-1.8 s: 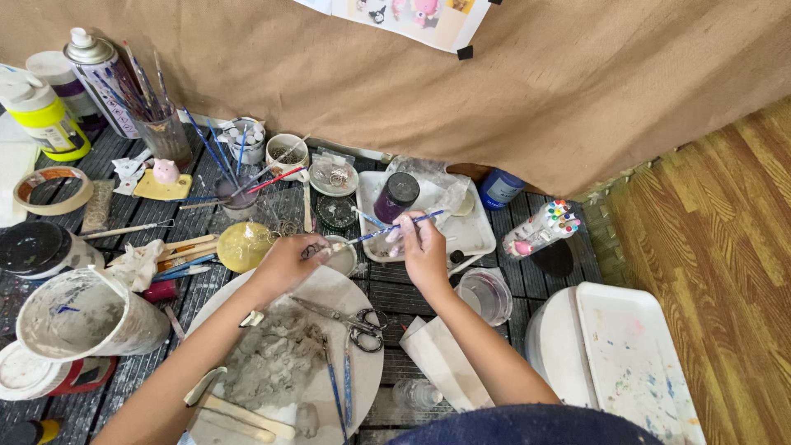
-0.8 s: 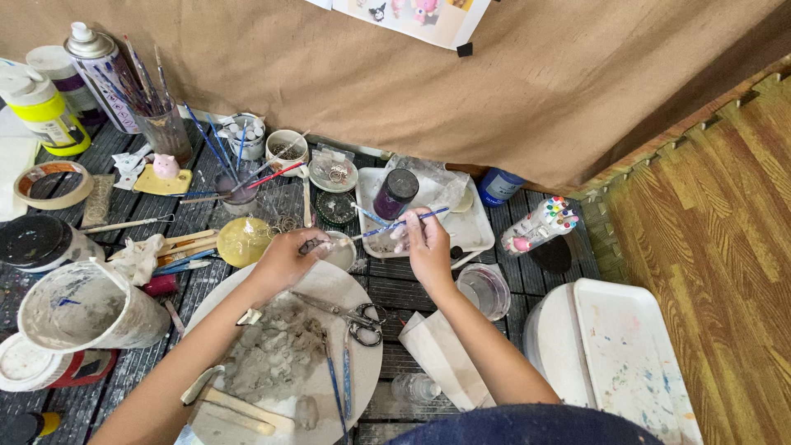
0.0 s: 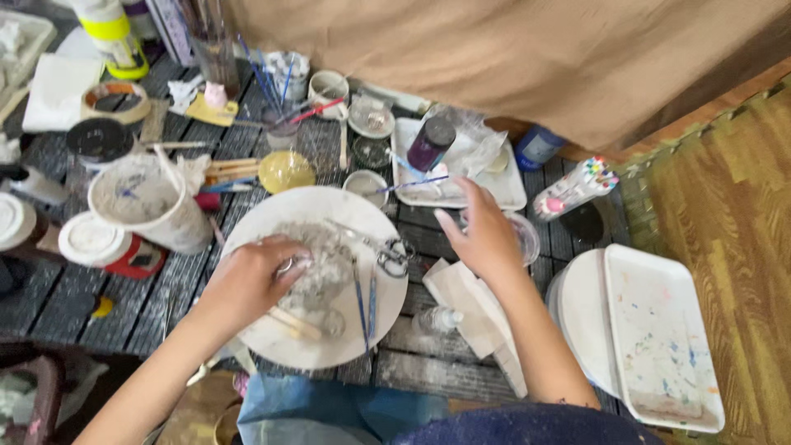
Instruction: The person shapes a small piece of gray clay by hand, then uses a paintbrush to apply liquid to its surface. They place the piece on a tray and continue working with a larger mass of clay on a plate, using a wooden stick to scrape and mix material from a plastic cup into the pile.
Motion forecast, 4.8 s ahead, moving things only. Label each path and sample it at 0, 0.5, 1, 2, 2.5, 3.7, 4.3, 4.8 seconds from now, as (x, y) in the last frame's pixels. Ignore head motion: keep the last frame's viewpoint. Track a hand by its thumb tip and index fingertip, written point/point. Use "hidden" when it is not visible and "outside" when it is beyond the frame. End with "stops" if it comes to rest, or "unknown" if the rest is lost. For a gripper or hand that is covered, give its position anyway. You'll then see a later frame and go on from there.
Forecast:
tiny gray clay piece: (304, 262) hidden hidden (367, 337) (367, 325) (376, 298) (358, 290) (356, 281)
left hand: (303, 271)/(305, 258) (306, 334)/(304, 322) (306, 340)/(324, 321) (346, 352)/(370, 330) (345, 327)/(358, 308) (350, 285)/(343, 282) (344, 279)/(336, 273) (343, 280)/(336, 273)
right hand: (442, 221)/(460, 184) (332, 361)/(359, 322) (334, 341)/(352, 309) (370, 346)/(372, 337) (366, 333)/(372, 308) (379, 306)/(386, 294) (360, 298)/(368, 280) (353, 295)/(365, 276)

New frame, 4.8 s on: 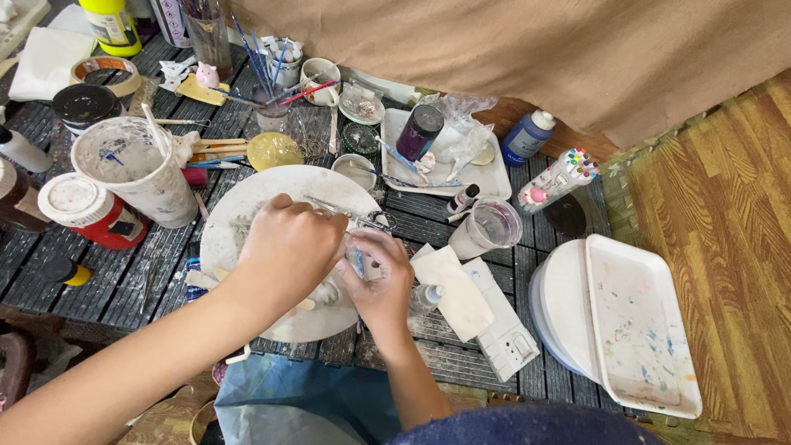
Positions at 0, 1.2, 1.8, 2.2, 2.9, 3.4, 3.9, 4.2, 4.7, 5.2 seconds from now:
tiny gray clay piece: (344, 247) (344, 253) (341, 258) (341, 259) (341, 266) (345, 273) (344, 275) (347, 275) (341, 280) (341, 278)
left hand: (331, 243)/(325, 236) (330, 243)/(326, 238) (330, 243)/(325, 236) (330, 245)/(327, 238) (335, 249)/(323, 244) (356, 246)/(352, 236) (302, 306)/(302, 286) (321, 315)/(317, 288) (328, 309)/(312, 276) (322, 286)/(324, 267)
right hand: (340, 263)/(352, 243) (342, 266)/(345, 255) (343, 269)/(344, 260) (344, 272)/(344, 261) (346, 277)/(345, 269) (348, 279)/(347, 274) (354, 281)/(350, 278) (356, 279)/(354, 275) (350, 282)/(351, 274) (350, 281)/(350, 275)

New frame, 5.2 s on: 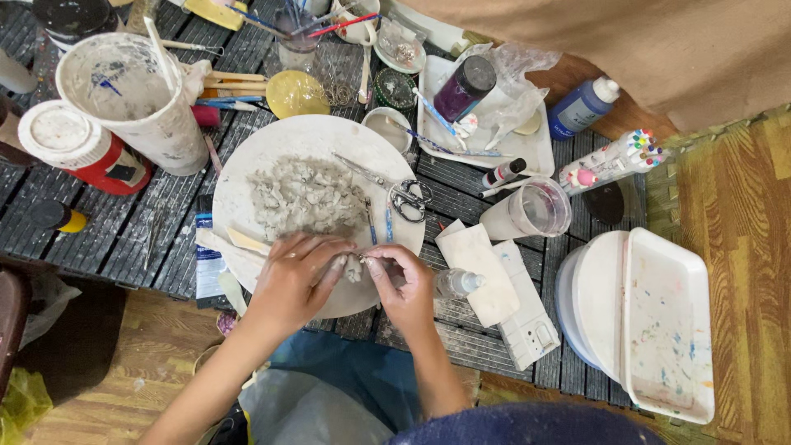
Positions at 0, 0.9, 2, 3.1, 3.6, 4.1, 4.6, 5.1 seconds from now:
left hand: (342, 268)/(346, 246) (352, 287)/(343, 250) stops

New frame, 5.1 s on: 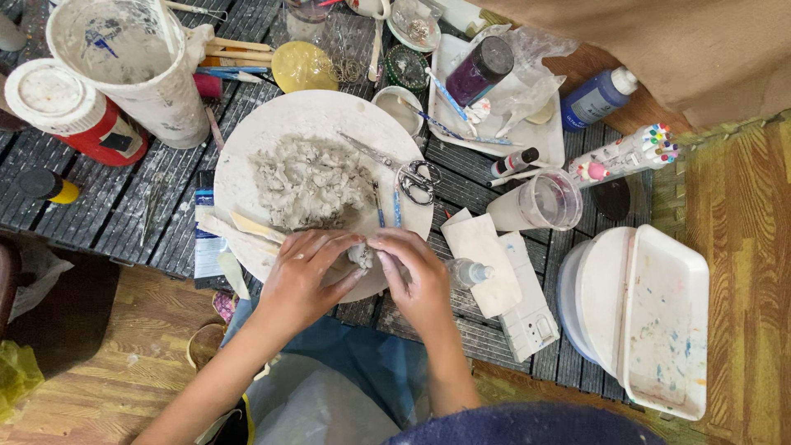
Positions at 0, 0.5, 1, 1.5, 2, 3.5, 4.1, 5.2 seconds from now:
tiny gray clay piece: (367, 244) (370, 239) (370, 243) (379, 244) (382, 251) (381, 249) stops
left hand: (359, 274)/(357, 238) (359, 275)/(358, 239) (359, 276)/(355, 239) (355, 274)/(356, 244) (364, 280)/(359, 252) (371, 261)/(369, 245) (366, 260)/(383, 249) (369, 248)/(380, 240)
right hand: (381, 253)/(377, 240) (381, 246)/(378, 228) (382, 252)/(380, 240) (392, 257)/(390, 241) (393, 261)/(391, 249) (394, 259)/(392, 247) stops

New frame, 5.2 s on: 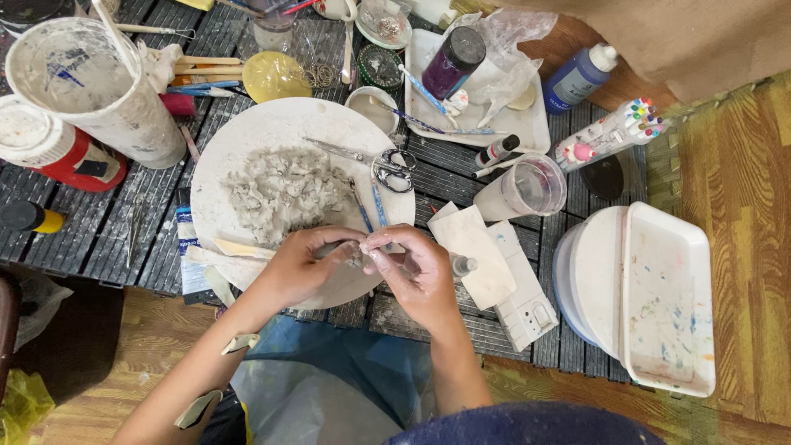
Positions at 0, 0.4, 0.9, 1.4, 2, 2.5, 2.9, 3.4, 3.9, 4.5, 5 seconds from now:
left hand: (351, 251)/(363, 242) (353, 253)/(362, 241) (352, 255)/(361, 244) (349, 257)/(358, 247) (342, 261)/(356, 244) (341, 263)/(354, 249) (345, 282)/(355, 239) (342, 278)/(357, 232) stops
right hand: (374, 254)/(372, 243) (374, 254)/(372, 243) (374, 253)/(372, 241) (373, 253)/(371, 243) (372, 253)/(370, 241) (376, 252)/(375, 240) (363, 262)/(360, 251) (360, 262)/(356, 254) (357, 263)/(360, 252) (355, 256)/(358, 249) (364, 266)/(363, 253)

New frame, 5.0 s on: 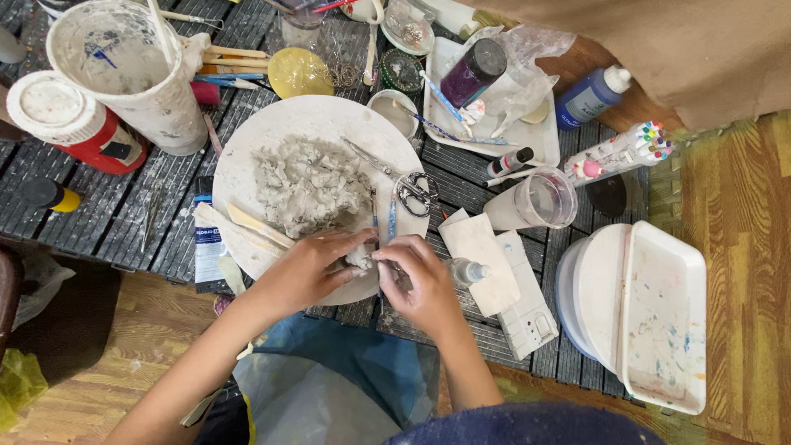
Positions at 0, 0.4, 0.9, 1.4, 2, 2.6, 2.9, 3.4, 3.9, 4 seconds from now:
thin dark blue paintbrush: (376, 237) (376, 237) (376, 237) (376, 237) (376, 237) (376, 237) (376, 237) (376, 237) (410, 232) (407, 238)
left hand: (357, 277)/(371, 228) (358, 278)/(372, 229) (358, 279)/(371, 230) (358, 278)/(370, 228) (356, 286)/(364, 239) (349, 260)/(355, 249) (348, 253)/(354, 244) (357, 252)/(361, 243) (341, 254)/(346, 247) (339, 254)/(344, 245)
right hand: (378, 266)/(379, 253) (381, 268)/(374, 256) (379, 268)/(372, 257) (379, 268)/(371, 257) (372, 246)/(375, 235) (378, 244)/(384, 234) (372, 269)/(373, 257) (379, 270)/(380, 256) (393, 279)/(384, 272) (388, 282)/(381, 276)

